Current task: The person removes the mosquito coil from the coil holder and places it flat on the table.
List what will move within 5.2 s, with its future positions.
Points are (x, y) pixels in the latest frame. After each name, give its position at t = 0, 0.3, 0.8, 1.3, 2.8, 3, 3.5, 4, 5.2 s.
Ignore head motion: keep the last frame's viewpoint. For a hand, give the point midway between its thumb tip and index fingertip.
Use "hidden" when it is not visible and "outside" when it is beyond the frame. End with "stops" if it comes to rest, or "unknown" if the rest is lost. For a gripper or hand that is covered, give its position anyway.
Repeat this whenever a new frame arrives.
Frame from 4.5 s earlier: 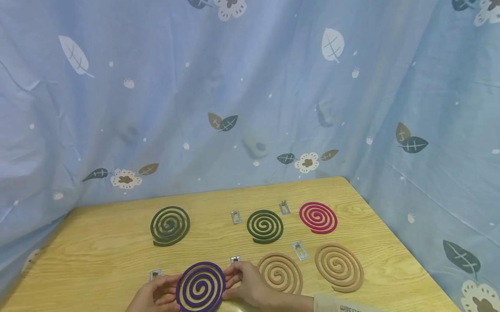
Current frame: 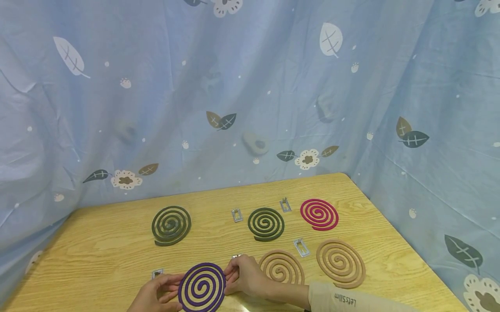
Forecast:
right hand: (225, 290) (225, 290) (225, 290) (225, 289) (223, 281) (215, 259) (198, 210) (197, 217) (188, 223)

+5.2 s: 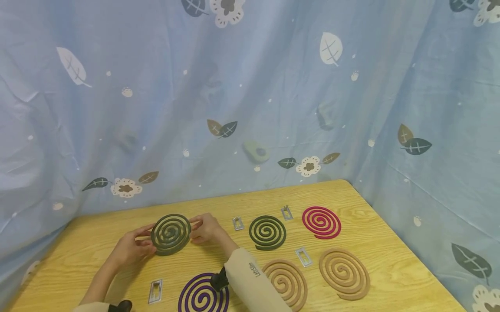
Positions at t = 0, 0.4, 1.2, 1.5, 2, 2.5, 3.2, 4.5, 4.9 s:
dark green mosquito coil: (171, 233) (170, 231) (177, 225) (181, 224) (185, 223) (197, 227) (202, 235) (201, 242) (202, 243)
left hand: (155, 239) (154, 236) (161, 228) (164, 230) (170, 229) (179, 233) (187, 238) (186, 247) (186, 247)
right hand: (188, 231) (187, 228) (194, 222) (196, 221) (200, 220) (212, 225) (220, 231) (219, 239) (219, 239)

